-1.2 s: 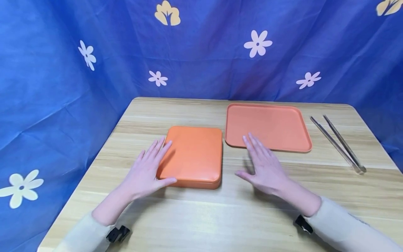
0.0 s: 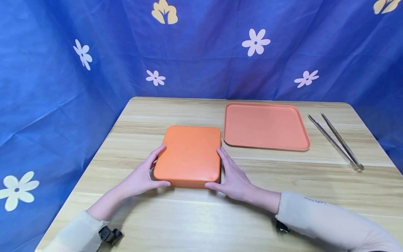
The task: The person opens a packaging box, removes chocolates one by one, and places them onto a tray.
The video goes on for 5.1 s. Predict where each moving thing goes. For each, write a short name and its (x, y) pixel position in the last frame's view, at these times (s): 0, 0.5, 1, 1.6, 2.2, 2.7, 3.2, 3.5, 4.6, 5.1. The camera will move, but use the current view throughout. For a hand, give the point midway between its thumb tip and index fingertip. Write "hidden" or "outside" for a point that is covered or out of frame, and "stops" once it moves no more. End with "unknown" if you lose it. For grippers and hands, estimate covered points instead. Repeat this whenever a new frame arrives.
orange square box lid: (190, 152) (189, 152) (189, 152) (189, 152) (189, 149) (190, 135) (197, 115) (202, 112) (209, 112) (209, 109)
left hand: (157, 164) (156, 165) (156, 165) (156, 165) (154, 162) (153, 148) (160, 123) (163, 119) (170, 115) (166, 113)
right hand: (201, 165) (200, 166) (200, 167) (200, 166) (200, 161) (205, 145) (214, 121) (218, 118) (226, 109) (225, 103)

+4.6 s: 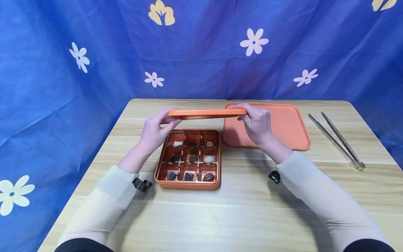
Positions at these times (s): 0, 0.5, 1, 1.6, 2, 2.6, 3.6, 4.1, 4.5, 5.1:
orange square box lid: (208, 113) (207, 110) (204, 109) (201, 99) (202, 95) (201, 90) (196, 110) (196, 113) stops
left hand: (168, 116) (165, 115) (162, 110) (164, 101) (164, 96) (162, 97) (163, 114) (165, 117) (166, 119) (158, 119)
right hand: (225, 110) (224, 104) (221, 109) (221, 110) (222, 106) (218, 98) (206, 111) (205, 114) (205, 116) (212, 110)

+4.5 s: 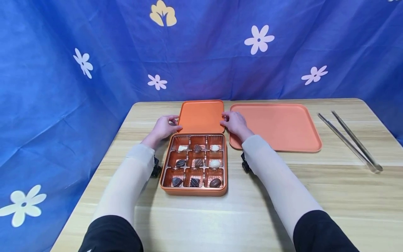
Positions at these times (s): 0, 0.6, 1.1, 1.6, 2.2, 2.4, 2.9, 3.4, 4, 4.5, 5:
metal tongs: (352, 142) (352, 142) (352, 142) (352, 142) (352, 140) (352, 140) (349, 138) (348, 128) (318, 112) (275, 109) (228, 106)
left hand: (169, 121) (162, 122) (157, 142) (158, 154) stops
right hand: (210, 117) (217, 111) (252, 113) (303, 126) (340, 130) (342, 135) (343, 137) (345, 132) (315, 118) (271, 112) (225, 105)

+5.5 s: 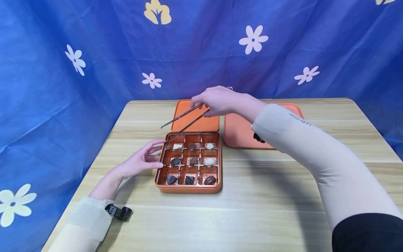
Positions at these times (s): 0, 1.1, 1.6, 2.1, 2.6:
metal tongs: (196, 113) (192, 119) (191, 121) (195, 115) (217, 94)
white rectangular chocolate: (178, 146) (178, 146) (176, 146) (177, 139) (190, 118)
right hand: (188, 114) (183, 121) (181, 125) (184, 116) (205, 96)

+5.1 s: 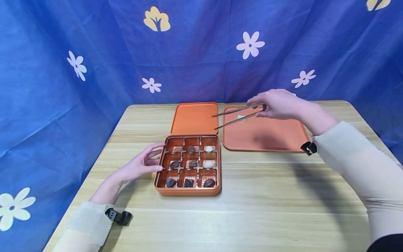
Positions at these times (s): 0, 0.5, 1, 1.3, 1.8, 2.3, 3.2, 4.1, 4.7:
metal tongs: (252, 111) (232, 120) (216, 123) (211, 124) (209, 125) (212, 123) (248, 107) (291, 108) (292, 108)
brown ridged oval chocolate: (191, 149) (191, 149) (191, 149) (191, 149) (191, 149) (191, 147) (212, 124) (256, 118) (259, 118)
right hand: (242, 111) (223, 122) (207, 124) (202, 125) (199, 127) (201, 126) (238, 106) (280, 109) (282, 109)

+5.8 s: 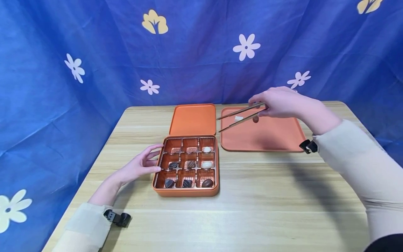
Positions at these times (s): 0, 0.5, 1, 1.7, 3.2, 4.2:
metal tongs: (254, 110) (236, 115) (232, 117) (221, 126) (258, 107) (311, 115)
white round chocolate: (207, 149) (207, 149) (207, 149) (206, 149) (219, 124) (271, 117)
right hand: (243, 112) (224, 119) (220, 121) (211, 124) (247, 107) (300, 116)

